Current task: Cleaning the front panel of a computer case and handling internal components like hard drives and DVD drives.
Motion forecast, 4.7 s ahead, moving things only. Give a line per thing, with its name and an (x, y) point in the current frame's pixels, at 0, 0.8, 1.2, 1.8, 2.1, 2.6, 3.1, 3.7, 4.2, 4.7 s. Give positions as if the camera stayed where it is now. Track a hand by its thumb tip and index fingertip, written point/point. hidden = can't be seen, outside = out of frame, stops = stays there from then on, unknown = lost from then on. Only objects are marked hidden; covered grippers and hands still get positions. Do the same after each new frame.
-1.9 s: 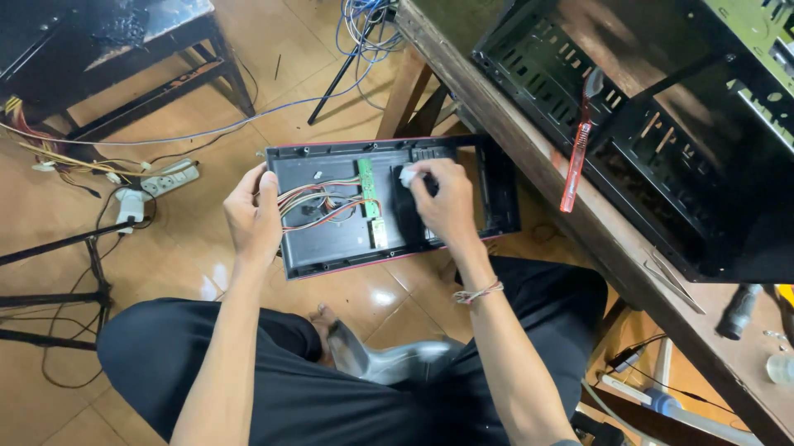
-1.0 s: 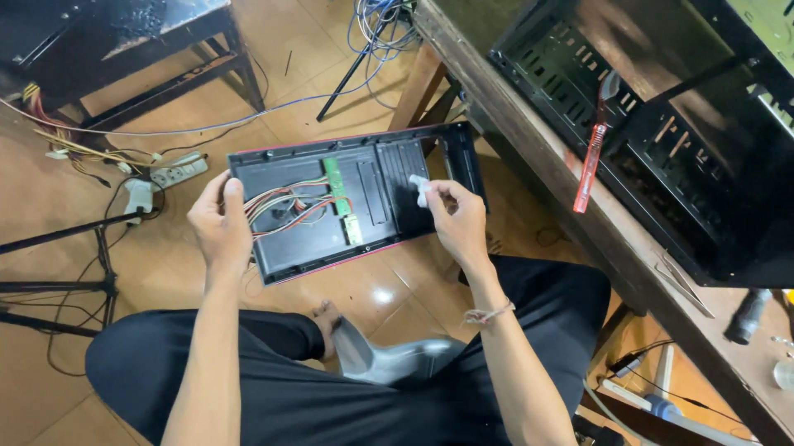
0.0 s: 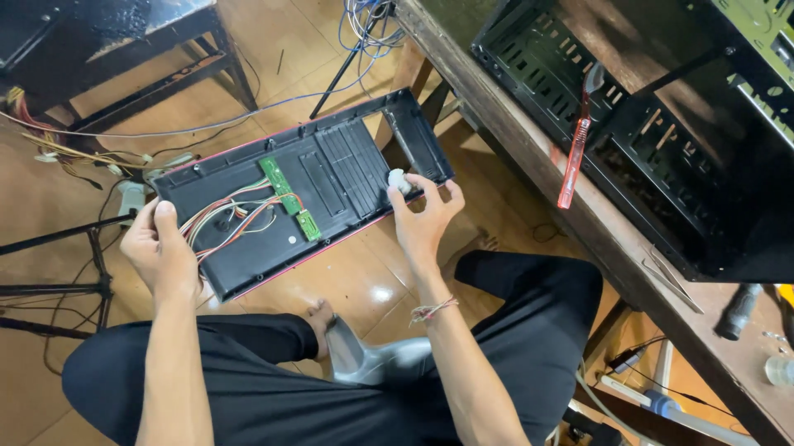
black computer front panel with red trim: (304, 195) (333, 235) (298, 229) (288, 247) (293, 245) (283, 231) (309, 240) (332, 269) (333, 284) (338, 286)
crumpled white tissue: (398, 181) hidden hidden (358, 220) (362, 220) (368, 213) (343, 229) (348, 237) (345, 252) (334, 226)
left hand: (164, 210)/(172, 196) (279, 221)/(263, 207) (252, 230)/(248, 217) (251, 252)/(249, 243) (260, 249)/(257, 241) (246, 237)/(242, 223) (258, 230)/(258, 218) (283, 244)/(293, 224) (294, 253)/(300, 226) (302, 250)/(313, 224)
right hand: (393, 195)/(408, 180) (385, 195)/(393, 185) (342, 176)/(343, 162) (360, 232)/(356, 225) (362, 225)/(361, 224) (373, 213)/(375, 203) (360, 215)/(357, 205) (357, 234)/(352, 232) (351, 246)/(340, 250) (338, 220)/(335, 227)

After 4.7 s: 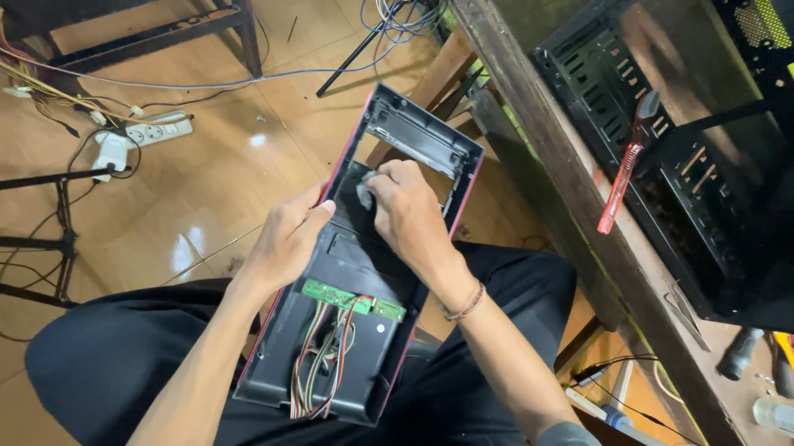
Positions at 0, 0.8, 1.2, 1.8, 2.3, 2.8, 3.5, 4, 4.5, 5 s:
black computer front panel with red trim: (357, 256) (368, 252) (364, 247) (362, 250) (365, 249) (371, 250) stops
crumpled white tissue: (366, 190) (415, 169) (431, 158) (397, 151) (417, 146) (411, 140) (397, 139) (394, 141) (427, 141) (416, 143)
left hand: (327, 209)/(340, 183) (338, 176)/(326, 177) (332, 157)/(337, 148) (333, 161)/(341, 141) (336, 159)/(342, 139) (344, 161)/(352, 138) (349, 163)/(354, 142) stops
right hand: (372, 183)/(366, 190) (420, 164)/(417, 165) (443, 155)/(443, 155) (412, 157)/(401, 156) (404, 161)/(407, 152) (418, 141)/(415, 141) (401, 140)/(399, 146) (389, 137)/(390, 142) (424, 141)/(429, 141) (393, 139)/(388, 143)

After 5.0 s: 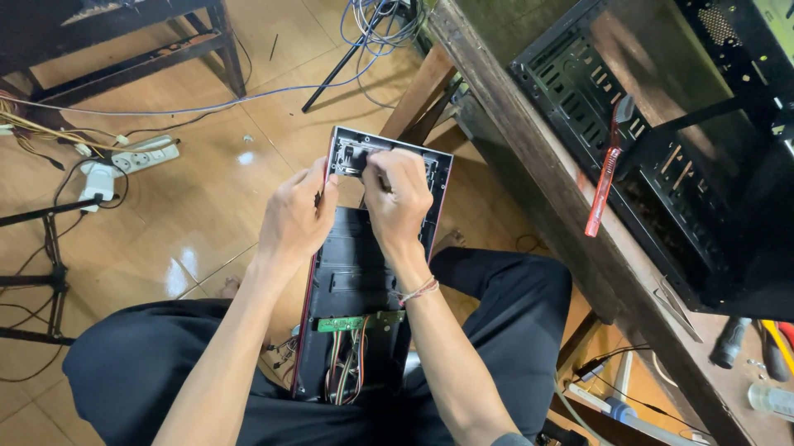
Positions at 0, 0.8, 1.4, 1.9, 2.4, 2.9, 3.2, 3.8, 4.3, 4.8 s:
crumpled white tissue: (396, 155) (381, 158) (394, 162) (390, 164) (408, 158) (385, 148) (398, 156) (361, 148) (414, 153) (434, 159)
left hand: (334, 180)/(336, 157) (344, 182)/(344, 160) (340, 182)/(344, 164) (343, 186)/(343, 165) (343, 185)/(345, 165) (342, 188)/(343, 164) (339, 188)/(340, 166) (343, 190)/(343, 167) (336, 187)/(336, 162) (315, 181)/(318, 163)
right hand: (372, 153)/(367, 158) (377, 164)/(379, 159) (396, 167)/(401, 159) (386, 169)/(392, 165) (391, 145)/(402, 158) (376, 154)/(376, 158) (397, 164)/(401, 166) (361, 146)/(363, 141) (420, 156)/(414, 149) (437, 163)/(432, 159)

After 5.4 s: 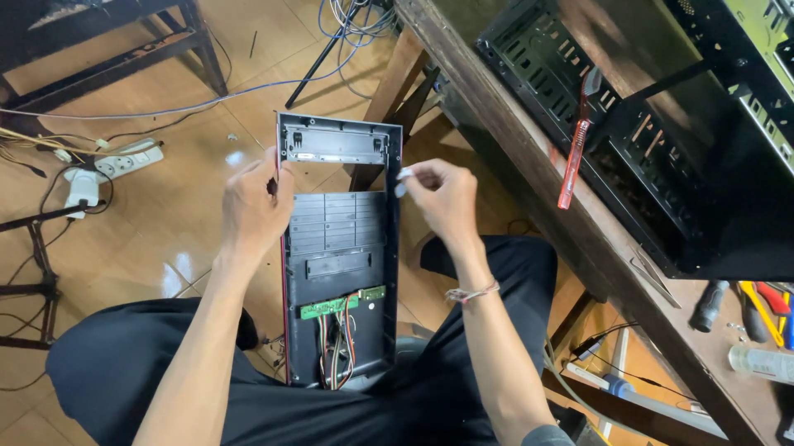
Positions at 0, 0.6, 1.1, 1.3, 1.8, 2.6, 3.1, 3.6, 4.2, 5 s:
black computer front panel with red trim: (340, 248) (351, 254) (359, 261) (355, 266) (346, 260) (348, 264) (339, 251) (351, 249) (332, 221) (295, 194)
crumpled white tissue: (403, 182) (399, 200) (405, 194) (402, 204) (448, 210) (401, 248) (411, 253) (386, 246) (314, 239) (394, 196)
left hand: (284, 166)/(288, 152) (304, 170)/(310, 162) (312, 187)/(320, 178) (313, 191)/(316, 175) (298, 183)/(296, 168) (303, 187)/(306, 180) (290, 176)/(294, 184) (300, 172)/(300, 159) (261, 149)/(267, 138) (187, 141)/(202, 143)
right hand: (407, 183)/(407, 175) (399, 212)/(404, 205) (405, 195)/(413, 198) (403, 207)/(411, 208) (455, 214)/(449, 212) (407, 247)/(405, 246) (416, 255)/(415, 252) (389, 246)/(391, 244) (322, 245)/(321, 238) (402, 198)/(400, 196)

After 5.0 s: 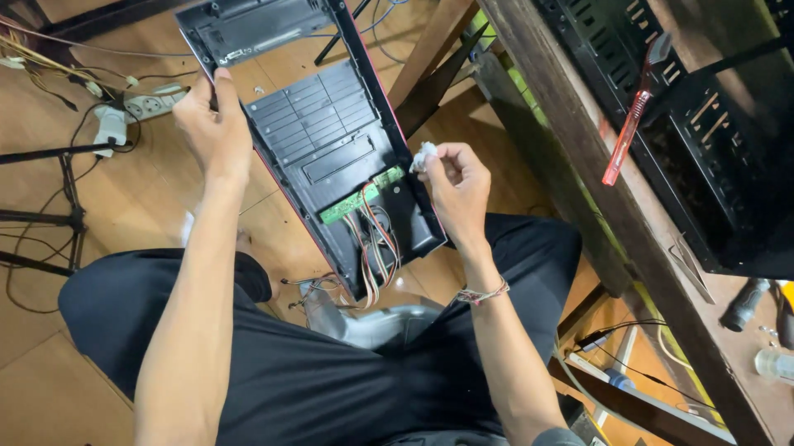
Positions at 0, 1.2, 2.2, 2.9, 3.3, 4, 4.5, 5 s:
black computer front panel with red trim: (323, 146) (332, 141) (338, 142) (332, 139) (335, 141) (342, 130) (341, 132) (351, 140)
crumpled white tissue: (423, 157) (455, 155) (329, 192) (438, 145) (417, 195) (428, 158) (401, 141) (381, 161)
left hand: (220, 76)/(234, 82) (231, 80)/(243, 71) (237, 79)/(252, 77) (237, 77)/(248, 69) (233, 75)/(252, 88) (238, 77)/(257, 110) (247, 80)/(267, 88) (265, 76)/(280, 74)
right hand: (431, 160)/(429, 158) (462, 155)/(458, 147) (344, 215)/(330, 197) (449, 151)/(446, 141) (430, 210)/(415, 198) (432, 165)/(425, 151) (401, 152)/(396, 141) (373, 177)/(381, 150)

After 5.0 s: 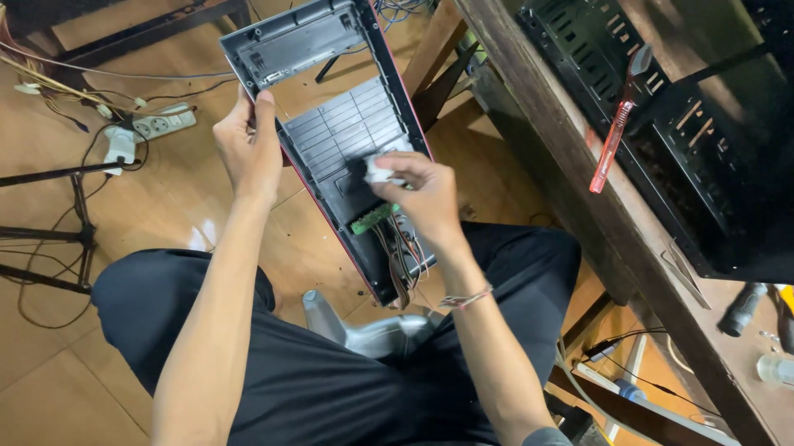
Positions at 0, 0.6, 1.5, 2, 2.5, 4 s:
black computer front panel with red trim: (347, 151) (358, 156) (354, 159) (357, 166) (364, 174) (361, 173)
crumpled white tissue: (377, 170) (322, 146) (382, 150) (368, 148) (354, 134) (371, 162)
left hand: (264, 93)/(278, 91) (275, 100)/(282, 95) (279, 102)/(286, 111) (288, 108)/(297, 131) (295, 115)/(297, 149) (288, 112)/(295, 150)
right hand: (370, 186)/(377, 160) (324, 153)/(320, 149) (382, 155)/(381, 144) (375, 152)/(361, 151) (364, 142)/(352, 137) (377, 175)/(364, 170)

